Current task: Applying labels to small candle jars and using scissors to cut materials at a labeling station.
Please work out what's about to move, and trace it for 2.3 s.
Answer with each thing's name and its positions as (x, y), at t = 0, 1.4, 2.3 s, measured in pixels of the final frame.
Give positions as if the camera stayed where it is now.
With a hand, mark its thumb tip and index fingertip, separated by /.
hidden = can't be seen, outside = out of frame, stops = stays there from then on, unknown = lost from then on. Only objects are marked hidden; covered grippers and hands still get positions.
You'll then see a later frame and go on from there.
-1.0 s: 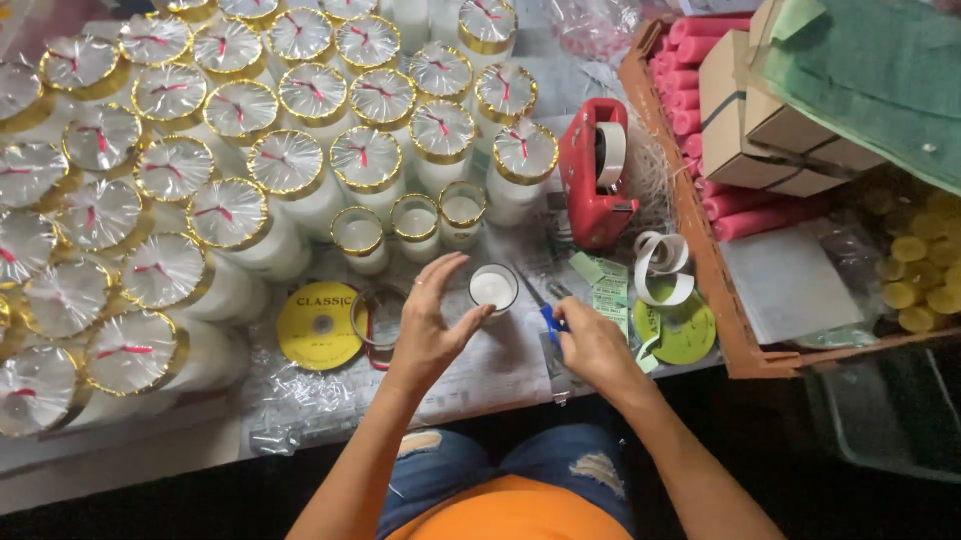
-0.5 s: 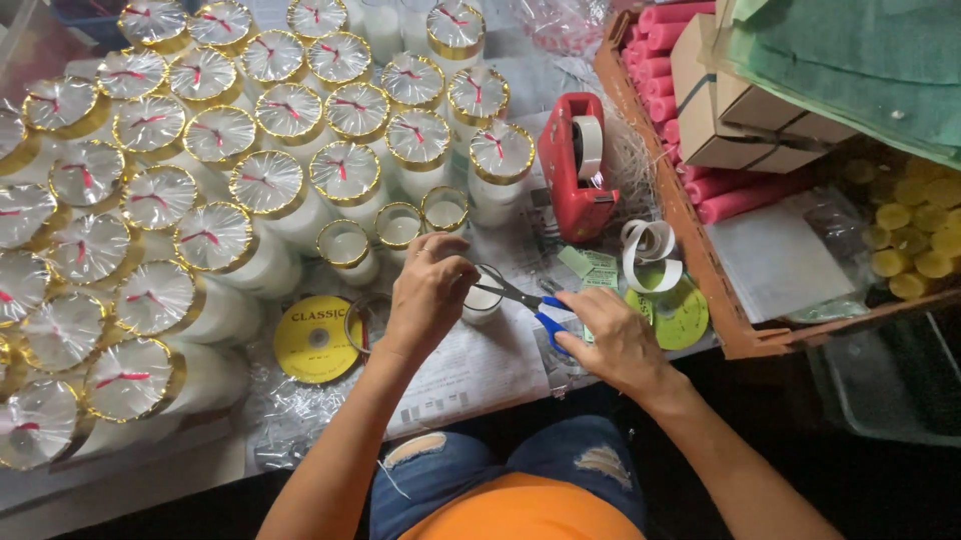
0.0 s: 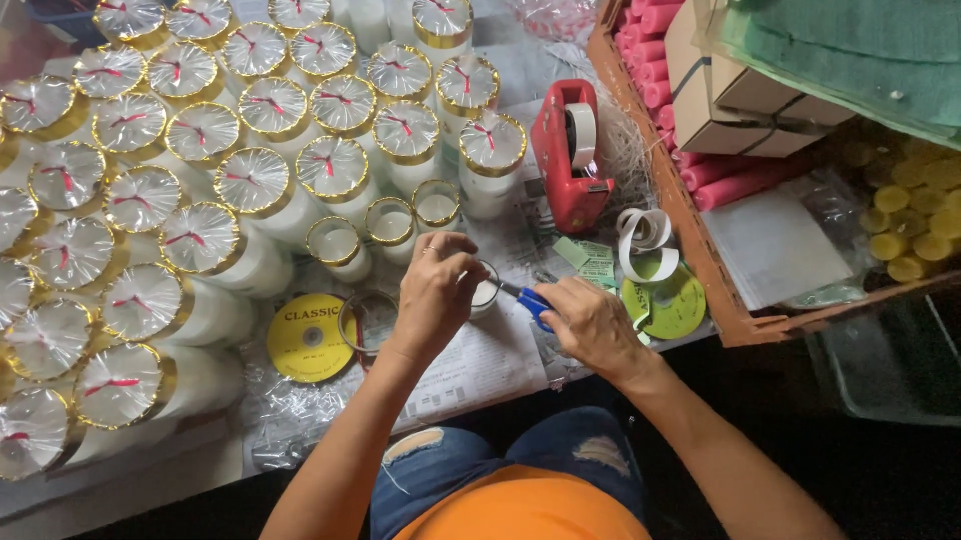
small strip of gold-tinted tape: hidden (577, 243) (503, 328)
left hand: (484, 269)/(479, 278) (492, 404)/(487, 393) (483, 339)/(468, 323)
right hand: (538, 318)/(533, 289) (595, 253)/(582, 251) (527, 336)/(522, 326)

